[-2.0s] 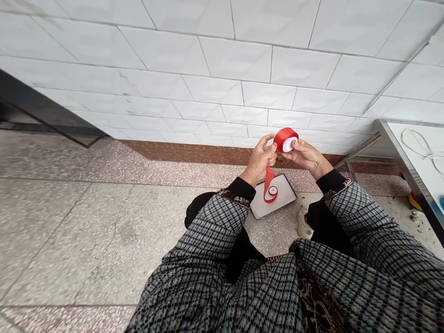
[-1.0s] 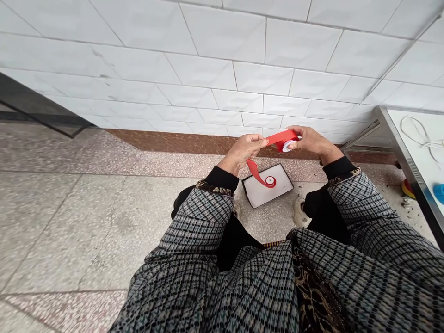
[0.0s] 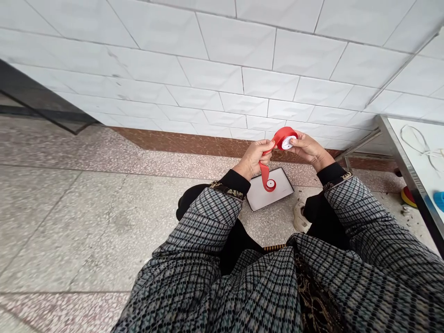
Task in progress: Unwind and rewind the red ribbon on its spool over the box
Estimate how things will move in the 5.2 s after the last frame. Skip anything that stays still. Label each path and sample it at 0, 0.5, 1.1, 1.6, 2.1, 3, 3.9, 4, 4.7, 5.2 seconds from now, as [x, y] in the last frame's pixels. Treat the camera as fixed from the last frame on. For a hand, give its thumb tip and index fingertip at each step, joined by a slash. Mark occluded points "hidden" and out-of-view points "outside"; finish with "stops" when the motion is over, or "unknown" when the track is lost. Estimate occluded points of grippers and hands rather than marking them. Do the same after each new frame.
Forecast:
red ribbon spool: [286, 139] [284, 136] [282, 148] [289, 147] [288, 142] [287, 142] [283, 142] [283, 143] [277, 153] [284, 148]
left hand: [281, 141]/[268, 147] [279, 140]/[273, 136] [280, 153]/[274, 150] [277, 148]/[269, 152] [277, 145]/[265, 149] [281, 144]/[270, 147] [279, 138]/[276, 144] [279, 139]/[277, 142] [277, 150]/[271, 154] [272, 148]/[266, 153]
right hand: [289, 142]/[283, 135] [288, 135]/[285, 134] [281, 156]/[276, 142] [288, 157]/[285, 142] [286, 152]/[284, 135] [288, 150]/[284, 137] [284, 147]/[281, 141] [284, 147]/[281, 141] [279, 161]/[271, 145] [284, 157]/[281, 145]

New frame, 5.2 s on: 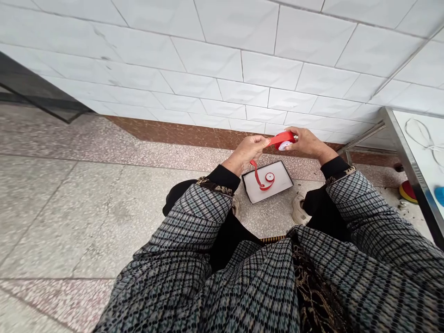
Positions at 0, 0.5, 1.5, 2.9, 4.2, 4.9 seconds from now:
red ribbon spool: [284, 141] [287, 138] [273, 134] [283, 134] [269, 135] [278, 150]
left hand: [272, 140]/[266, 145] [273, 140]/[266, 144] [269, 136]/[263, 138] [264, 138]/[254, 142] [266, 139]/[262, 136] [279, 153]/[269, 150]
right hand: [284, 150]/[281, 137] [286, 147]/[283, 133] [275, 140]/[270, 133] [280, 143]/[278, 125] [271, 139]/[268, 132] [278, 160]/[270, 147]

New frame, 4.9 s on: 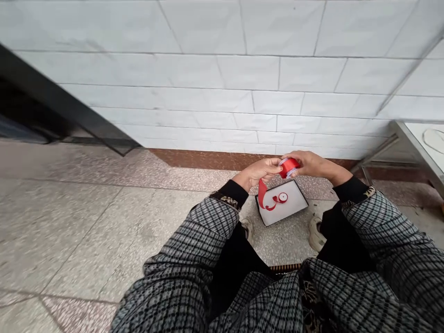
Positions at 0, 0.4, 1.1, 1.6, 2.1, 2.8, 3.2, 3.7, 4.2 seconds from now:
red ribbon spool: [289, 167] [302, 161] [301, 153] [299, 150] [295, 151] [291, 167] [298, 158] [298, 157] [297, 154]
left hand: [289, 169]/[280, 168] [294, 158]/[285, 159] [284, 154]/[273, 159] [290, 153]/[283, 162] [289, 152]/[286, 151] [289, 166]/[282, 164] [284, 158]/[278, 159] stops
right hand: [290, 177]/[281, 165] [300, 169]/[298, 156] [301, 159]/[296, 149] [304, 153]/[297, 145] [300, 152]/[294, 147] [291, 177]/[285, 163] [297, 167]/[295, 154] [298, 164]/[296, 150] [299, 158]/[293, 148]

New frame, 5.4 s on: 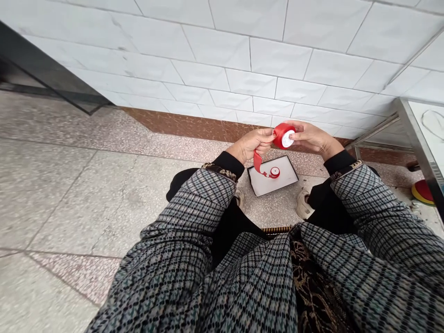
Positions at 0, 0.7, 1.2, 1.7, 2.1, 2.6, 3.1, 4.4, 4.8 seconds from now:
red ribbon spool: [284, 136] [291, 135] [291, 132] [288, 126] [287, 123] [293, 132] [293, 145] [295, 130] [294, 128]
left hand: [280, 137]/[275, 137] [277, 132]/[271, 139] [277, 132]/[275, 138] [282, 127]/[274, 132] [283, 120]/[273, 128] [289, 130]/[282, 133] [291, 144]/[285, 143] [284, 133]/[270, 141] [282, 127]/[271, 137]
right hand: [288, 137]/[281, 127] [288, 141]/[286, 131] [289, 136]/[285, 128] [291, 127]/[288, 123] [290, 121]/[288, 123] [294, 136]/[289, 128] [294, 153]/[288, 144] [294, 136]/[288, 127] [295, 134]/[287, 124]

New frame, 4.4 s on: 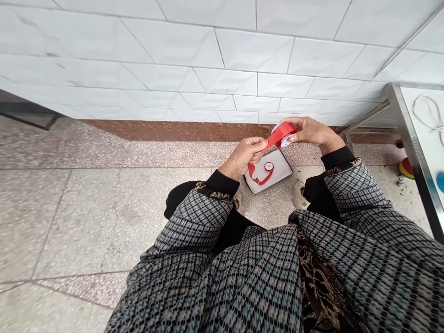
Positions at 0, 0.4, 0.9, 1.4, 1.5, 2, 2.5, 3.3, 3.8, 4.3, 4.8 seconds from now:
red ribbon spool: [284, 135] [284, 134] [282, 131] [281, 131] [280, 131] [276, 131] [279, 129] [275, 138] [282, 144] [281, 143] [282, 135]
left hand: [273, 141]/[259, 149] [271, 134]/[260, 145] [273, 135]/[261, 145] [273, 133]/[265, 139] [274, 133]/[267, 133] [272, 129]/[269, 133] [261, 121]/[256, 126] [273, 138]/[266, 141] [271, 140]/[263, 146] [270, 142]/[259, 145] [268, 138]/[258, 144]
right hand: [285, 143]/[277, 131] [285, 141]/[276, 128] [286, 137]/[277, 122] [287, 138]/[276, 120] [286, 137]/[275, 121] [284, 132]/[272, 125] [284, 130]/[275, 122] [281, 143]/[270, 133] [279, 152]/[276, 140] [279, 150]/[276, 138] [283, 142]/[277, 129]

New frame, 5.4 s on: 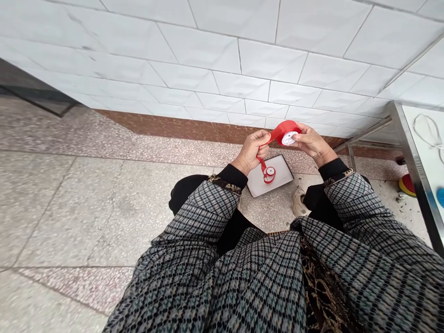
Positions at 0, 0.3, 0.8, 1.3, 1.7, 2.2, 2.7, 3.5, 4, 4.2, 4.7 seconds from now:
red ribbon spool: [288, 134] [287, 135] [283, 135] [280, 135] [279, 150] [287, 140] [287, 137] [286, 133] [280, 136] [281, 152] [286, 148]
left hand: [276, 133]/[266, 139] [280, 135]/[272, 136] [281, 135]/[273, 138] [280, 132]/[271, 138] [280, 147]/[269, 150] [274, 142]/[265, 146] [275, 139]/[269, 145] [280, 138]/[274, 134] [278, 141]/[274, 140] [279, 153]/[273, 152] [277, 145]/[266, 149]
right hand: [290, 137]/[284, 127] [290, 138]/[282, 127] [288, 136]/[282, 135] [285, 135]/[276, 135] [282, 160]/[272, 146] [285, 149]/[281, 136] [286, 144]/[283, 133] [290, 136]/[286, 132] [284, 138]/[278, 136] [283, 157]/[276, 143] [286, 157]/[283, 145]

